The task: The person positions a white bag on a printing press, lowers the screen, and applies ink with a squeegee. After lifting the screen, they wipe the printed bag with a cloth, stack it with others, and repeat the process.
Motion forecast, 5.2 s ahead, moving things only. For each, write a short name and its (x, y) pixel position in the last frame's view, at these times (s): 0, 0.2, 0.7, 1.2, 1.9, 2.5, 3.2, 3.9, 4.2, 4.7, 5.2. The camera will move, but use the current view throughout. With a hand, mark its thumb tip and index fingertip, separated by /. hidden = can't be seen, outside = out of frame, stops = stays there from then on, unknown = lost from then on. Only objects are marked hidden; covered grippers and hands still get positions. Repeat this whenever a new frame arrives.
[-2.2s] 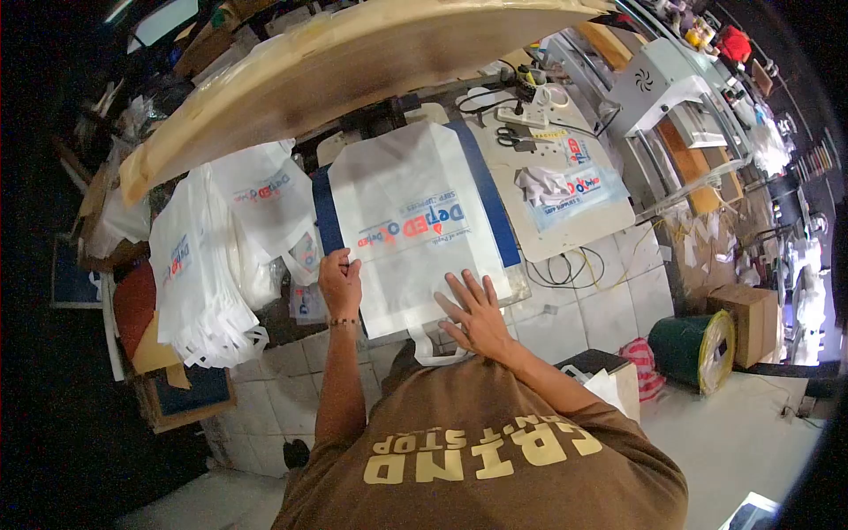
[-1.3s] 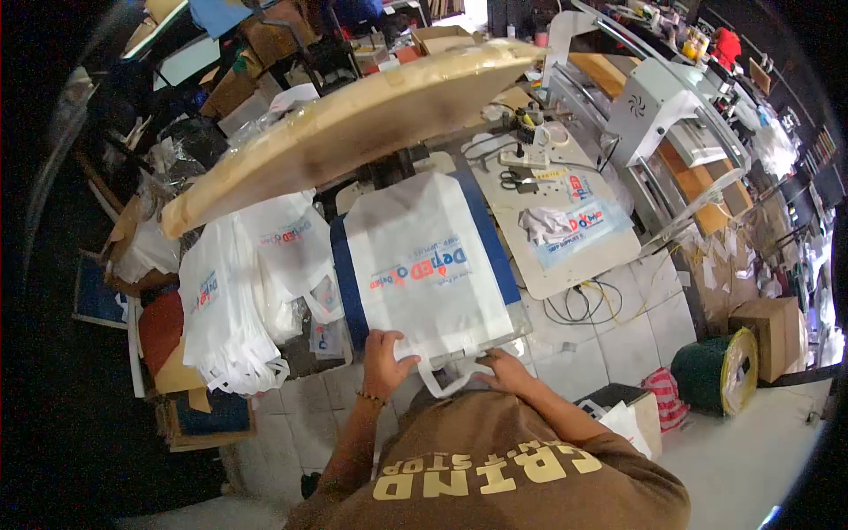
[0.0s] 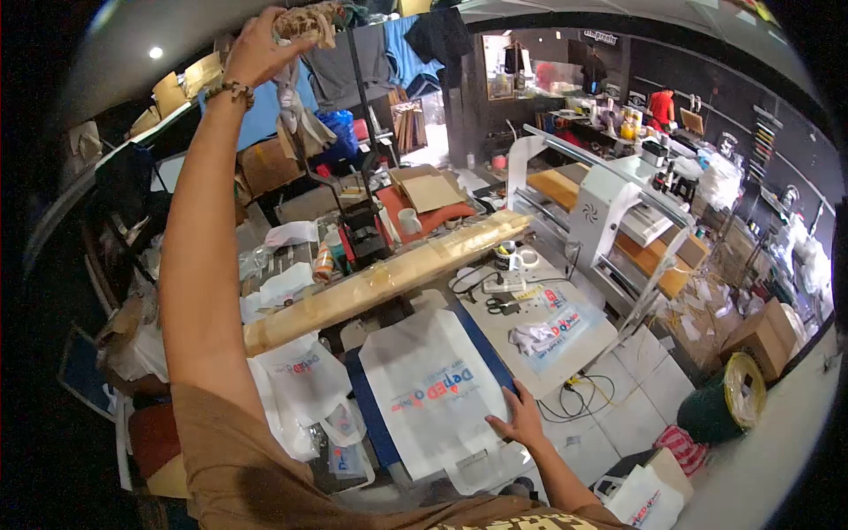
heat press top plate with lever handle: (391, 281) (398, 304) (424, 343) (424, 347) (451, 391) (441, 397) stops
left hand: (309, 36)/(282, 6) (312, 45)/(284, 12) (324, 87)/(280, 29) (325, 87)/(281, 29) (421, 372)/(376, 336) (486, 475)/(480, 467) (422, 382)/(398, 373) (427, 374)/(400, 376) stops
right hand: (490, 416)/(507, 388) (484, 400)/(503, 376) (480, 314)/(451, 312) (469, 332)/(428, 335) (581, 394)/(569, 413) (473, 485)/(457, 462) (465, 492)/(474, 472) stops

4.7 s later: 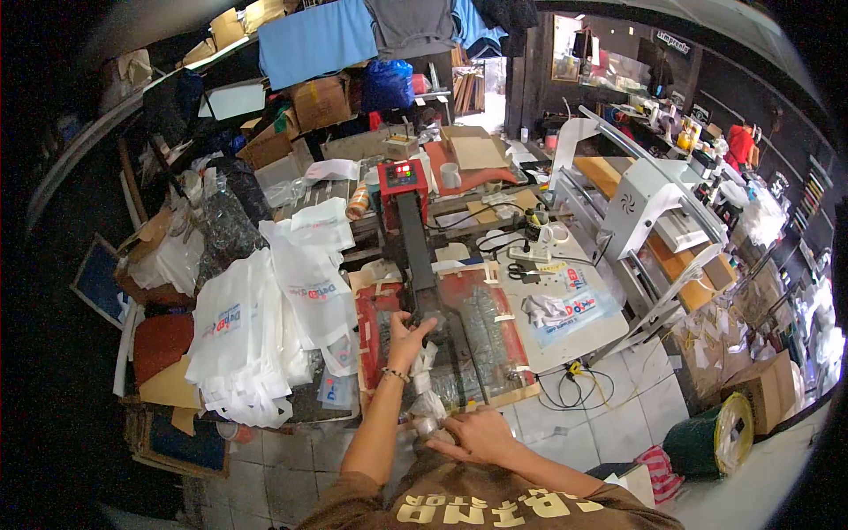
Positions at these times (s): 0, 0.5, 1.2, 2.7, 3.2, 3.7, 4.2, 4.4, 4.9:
heat press top plate with lever handle: (444, 341) (445, 341) (445, 342) hidden hidden hidden (408, 214) (435, 208) (435, 208)

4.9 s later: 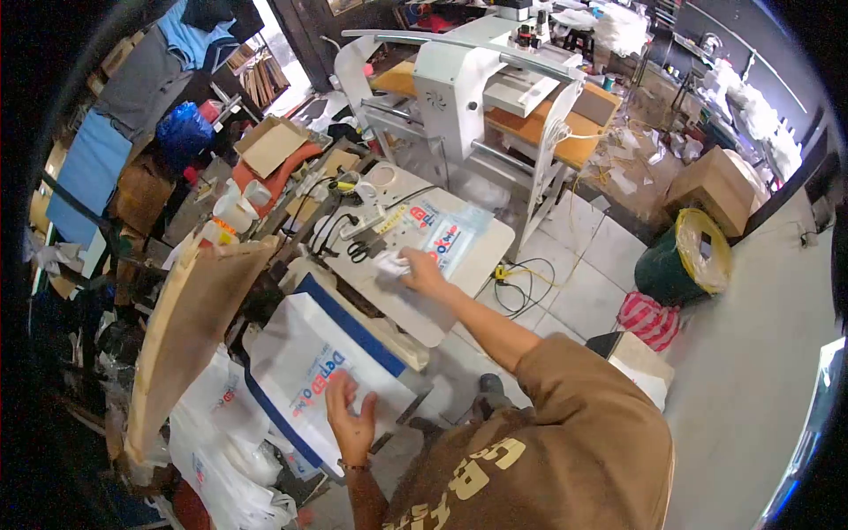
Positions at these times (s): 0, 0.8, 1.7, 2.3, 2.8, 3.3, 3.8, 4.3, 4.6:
crumpled white cloth: (394, 265) (447, 384) (325, 355) (327, 377) (313, 377) (330, 354) (341, 376) (323, 383) (333, 380)
left hand: (371, 391)/(343, 370) (317, 379)/(314, 365) (329, 358)/(327, 352) (336, 374)/(332, 366) (323, 371)/(319, 367) (338, 366)/(336, 355) (343, 382)/(340, 370) (328, 384)/(323, 376) (338, 381)/(329, 374)
right hand: (398, 281)/(396, 259) (457, 399)/(456, 390) (527, 452)/(532, 446) (536, 467)/(537, 466) (537, 445)/(539, 442) (529, 449)/(531, 446) (525, 453)/(527, 453) (548, 401)/(548, 400) (565, 401)/(566, 401)

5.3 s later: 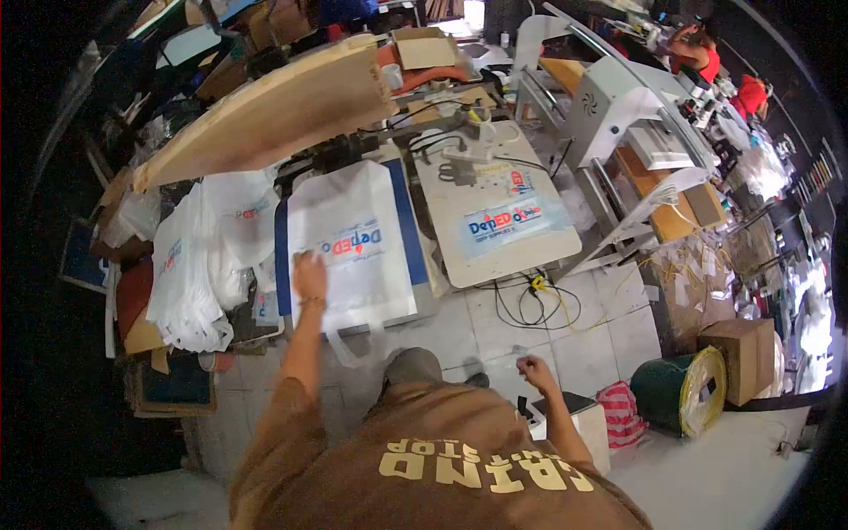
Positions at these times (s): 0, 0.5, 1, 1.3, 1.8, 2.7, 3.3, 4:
crumpled white cloth: (311, 257) (362, 248) (346, 239) (345, 237) (362, 256) (343, 259) (387, 266) (389, 278)
left hand: (324, 252)/(317, 248) (364, 241)/(362, 231) (349, 245)/(350, 238) (352, 248)/(352, 241) (360, 258)/(362, 250) (354, 257)/(351, 249) (383, 256)/(381, 253) (394, 292)/(388, 252)
right hand: (516, 360)/(517, 359) (390, 280)/(397, 250) (377, 281)/(387, 250) (377, 283)/(387, 250) (378, 283)/(389, 252) (379, 284)/(389, 253) (386, 262)/(393, 243) (382, 269)/(380, 268)

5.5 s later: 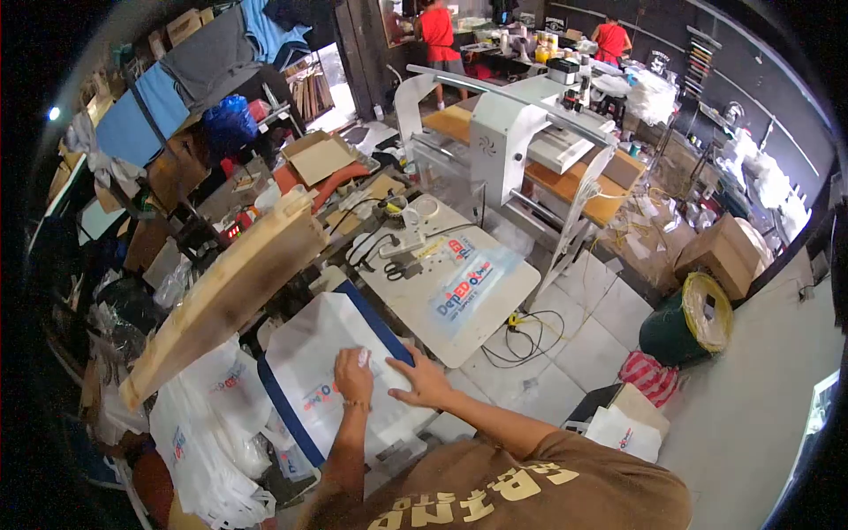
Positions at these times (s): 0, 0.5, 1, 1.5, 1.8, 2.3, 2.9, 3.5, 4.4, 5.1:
crumpled white cloth: (362, 358) (349, 370) (354, 386) (366, 387) (325, 402) (346, 375) (370, 366) (331, 371) (312, 383) hidden
left hand: (360, 356)/(356, 351) (352, 364)/(346, 362) (355, 384)/(348, 379) (367, 382)/(360, 381) (332, 398)/(324, 392) (341, 373)/(337, 367) (368, 361)/(364, 354) (341, 366)/(333, 364) (321, 379)/(313, 375) (337, 403)/(322, 404)

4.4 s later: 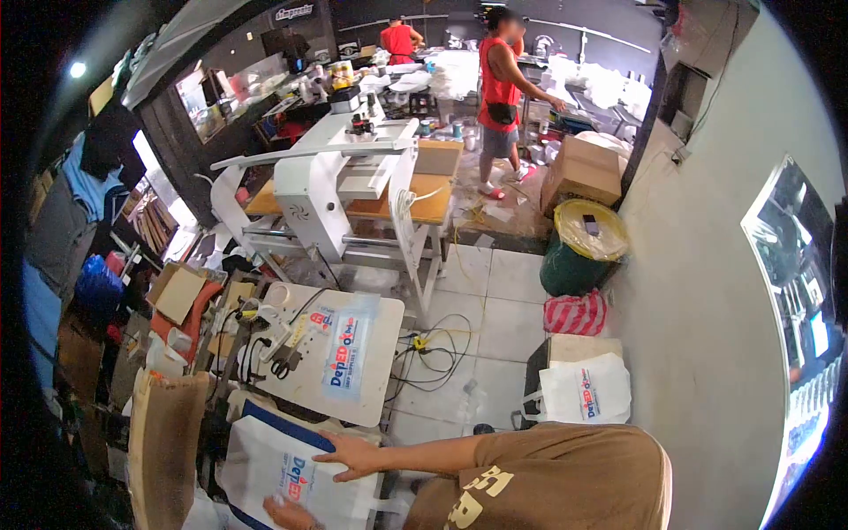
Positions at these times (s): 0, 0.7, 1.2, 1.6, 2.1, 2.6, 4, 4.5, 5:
crumpled white cloth: (278, 501) hidden hidden (304, 461) (296, 462) (290, 447) (343, 468) stops
left hand: (282, 494)/(274, 494) (302, 508)/(293, 515) (300, 509)/(292, 513) (305, 457)/(296, 459) (296, 468)/(286, 465) (289, 457)/(282, 453) (285, 516)/(269, 512) (285, 517)/(280, 517) (330, 510)/(330, 511)
right hand: (339, 477)/(313, 455) (341, 477)/(315, 453) (341, 477)/(314, 452) (339, 476)/(314, 452) (334, 476)/(313, 453) (332, 478)/(308, 455) (345, 472)/(336, 468) stops

